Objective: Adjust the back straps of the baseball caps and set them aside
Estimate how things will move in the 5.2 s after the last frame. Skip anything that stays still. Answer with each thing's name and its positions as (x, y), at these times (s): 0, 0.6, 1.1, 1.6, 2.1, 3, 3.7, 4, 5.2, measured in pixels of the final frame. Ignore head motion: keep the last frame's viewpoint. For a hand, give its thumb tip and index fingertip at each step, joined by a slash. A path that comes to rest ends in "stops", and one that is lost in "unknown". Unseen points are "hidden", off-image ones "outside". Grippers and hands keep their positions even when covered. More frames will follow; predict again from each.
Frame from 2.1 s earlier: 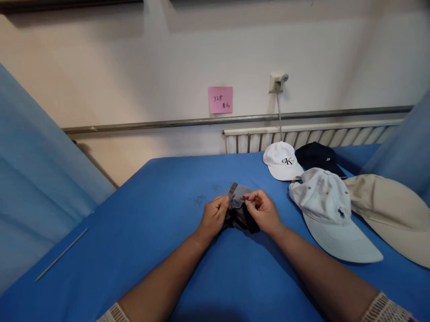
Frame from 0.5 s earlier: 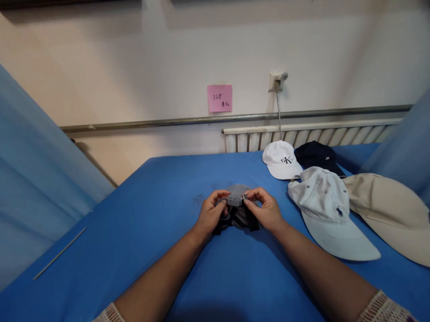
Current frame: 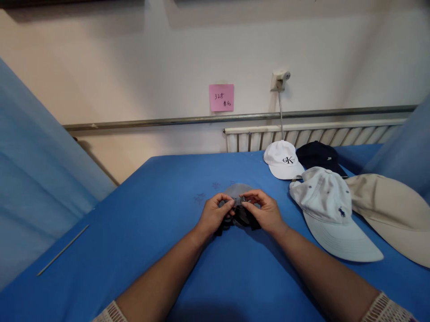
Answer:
left hand: (237, 201)/(232, 203) (236, 202)/(231, 203) (235, 202)/(230, 202) (237, 204)/(233, 203) (238, 204)/(235, 203) (238, 211)/(237, 204) (238, 212)/(239, 206) (238, 211)/(237, 204) (239, 206)/(235, 201)
right hand: (244, 203)/(243, 197) (243, 205)/(244, 205) (242, 206)/(245, 206) (241, 208)/(242, 203) (240, 209)/(241, 203) (244, 204)/(245, 204) (246, 202)/(247, 207) (251, 198)/(250, 203) (241, 208)/(240, 202)

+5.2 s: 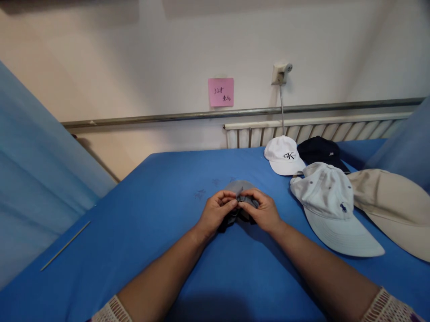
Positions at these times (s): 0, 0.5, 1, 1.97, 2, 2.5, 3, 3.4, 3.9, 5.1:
left hand: (239, 202)/(234, 197) (239, 203)/(234, 197) (231, 195)/(234, 190) (235, 204)/(230, 208) (235, 204)/(230, 208) (235, 202)/(229, 207) (237, 203)/(229, 208) (235, 200)/(234, 204) (235, 202)/(232, 206) (236, 203)/(234, 196)

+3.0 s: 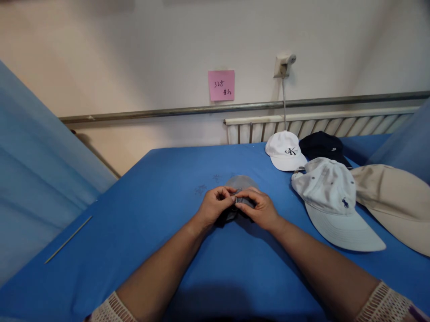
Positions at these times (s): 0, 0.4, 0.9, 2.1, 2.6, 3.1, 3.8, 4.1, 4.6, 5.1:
gray baseball cap: (237, 200) (237, 200) (238, 200) (237, 200) (240, 199) (241, 199) (240, 199) (239, 199) (236, 221) (237, 223)
left hand: (238, 198)/(230, 203) (236, 195)/(234, 199) (236, 197)/(232, 201) (237, 198)/(234, 191) (240, 205)/(242, 196) (239, 203)/(241, 195) (240, 205)/(240, 192) (237, 200)/(235, 193) (233, 202)/(232, 200) (234, 220)/(234, 219)
right hand: (238, 205)/(234, 198) (238, 204)/(236, 195) (238, 206)/(238, 197) (241, 197)/(241, 197) (243, 201)/(246, 202) (247, 198)/(251, 200) (241, 208)/(243, 199) (242, 207)/(244, 201) (253, 189)/(250, 195) (243, 206)/(242, 208)

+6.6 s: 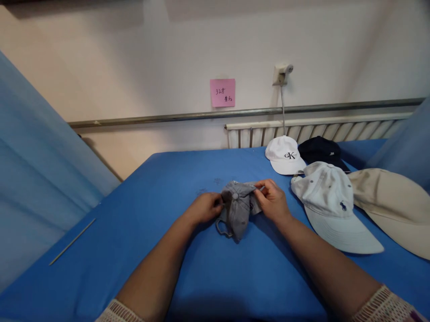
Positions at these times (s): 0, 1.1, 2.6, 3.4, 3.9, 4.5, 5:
gray baseball cap: (239, 207) (222, 216) (242, 229) (247, 239) stops
left hand: (219, 204)/(220, 206) (209, 183)/(212, 177) (232, 205)/(235, 204) (235, 211)/(236, 207) (223, 194)/(224, 188) (237, 205)/(238, 200) (237, 204)/(242, 199)
right hand: (257, 189)/(256, 188) (244, 197)/(245, 192) (246, 199)/(247, 194) (245, 203)/(243, 200) (246, 203)/(243, 198) (250, 199)/(245, 195) (250, 207)/(248, 208)

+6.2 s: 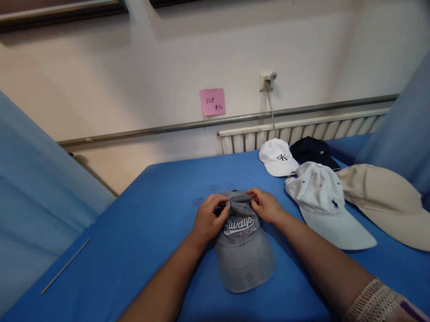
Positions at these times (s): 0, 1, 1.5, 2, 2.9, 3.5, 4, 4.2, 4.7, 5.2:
gray baseball cap: (243, 239) (241, 242) (238, 236) (237, 236) (238, 234) (242, 220) (268, 186) (266, 184) (269, 183) (261, 185)
left hand: (228, 207)/(230, 203) (226, 213)/(224, 215) (214, 206)/(215, 202) (209, 205)/(208, 206) (229, 195)/(229, 193) (237, 185)/(237, 184) (260, 160)/(258, 158) (262, 157)/(259, 156) (258, 158)/(257, 157) (236, 216)/(239, 216)
right hand: (254, 201)/(247, 193) (244, 205)/(249, 207) (245, 202)/(250, 204) (244, 203)/(250, 205) (249, 200)/(251, 201) (257, 252)/(252, 251) (286, 204)/(281, 205) (285, 204)/(281, 203) (290, 210)/(283, 205) (266, 231)/(261, 234)

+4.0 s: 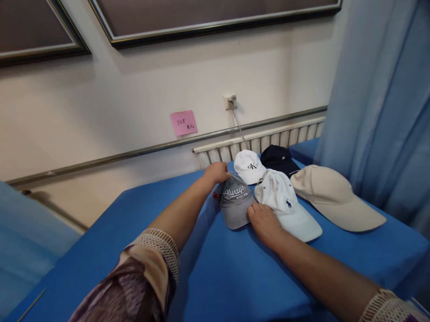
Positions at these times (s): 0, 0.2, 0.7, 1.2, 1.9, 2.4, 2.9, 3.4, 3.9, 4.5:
gray baseball cap: (236, 200) (235, 198) (236, 197) (228, 200) (228, 200) (228, 200) (228, 200) (228, 200) (228, 200) (212, 209)
left hand: (228, 176)/(227, 174) (230, 173)/(229, 171) (225, 175)/(225, 173) (209, 235)/(213, 234) (190, 203)/(174, 183) (176, 196)/(136, 179) (175, 193)/(151, 173) (179, 194)/(160, 174) (193, 205)/(189, 187) (190, 215)/(194, 212)
right hand: (254, 215)/(250, 216) (253, 214)/(250, 214) (257, 220)/(252, 216) (237, 245)/(234, 248) (224, 195)/(228, 165) (228, 182)/(242, 149) (234, 177)/(239, 152) (233, 176)/(237, 153) (232, 179)/(236, 167) (221, 192)/(219, 193)

